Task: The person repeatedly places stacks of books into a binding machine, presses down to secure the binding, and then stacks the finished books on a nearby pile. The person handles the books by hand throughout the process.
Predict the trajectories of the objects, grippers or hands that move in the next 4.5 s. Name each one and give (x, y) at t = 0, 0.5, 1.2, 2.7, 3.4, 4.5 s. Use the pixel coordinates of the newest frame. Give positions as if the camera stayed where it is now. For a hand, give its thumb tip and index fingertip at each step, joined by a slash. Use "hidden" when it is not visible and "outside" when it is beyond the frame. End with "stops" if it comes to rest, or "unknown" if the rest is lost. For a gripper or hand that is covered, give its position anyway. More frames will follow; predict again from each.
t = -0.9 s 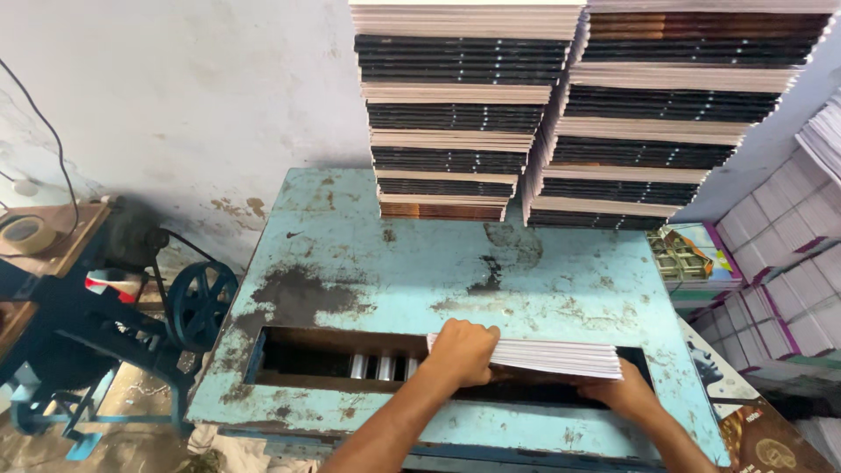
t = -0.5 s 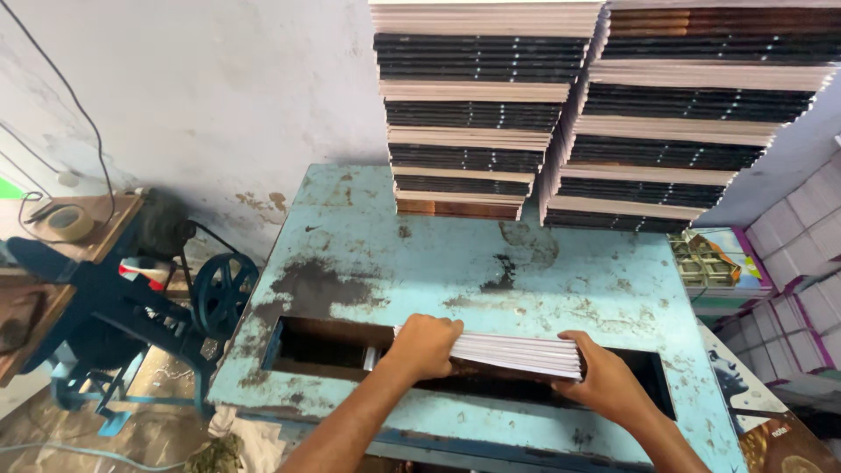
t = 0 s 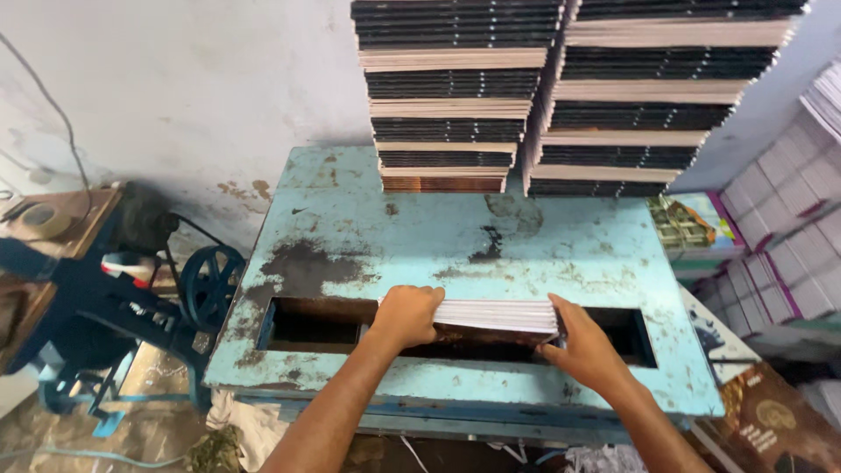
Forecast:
bundle of brown-covered notebooks with white page edges: (478, 323) (470, 321) (472, 323) (458, 327) stops
left hand: (431, 323)/(433, 306) (432, 323)/(434, 308) (432, 322)/(435, 310) (431, 333)/(432, 314) (429, 332)/(431, 315) (431, 341)/(431, 323)
right hand: (539, 343)/(550, 295) (558, 427)/(562, 431) (474, 432)/(476, 428) (457, 360)/(471, 303) (459, 346)/(458, 301) (465, 351)/(470, 322)

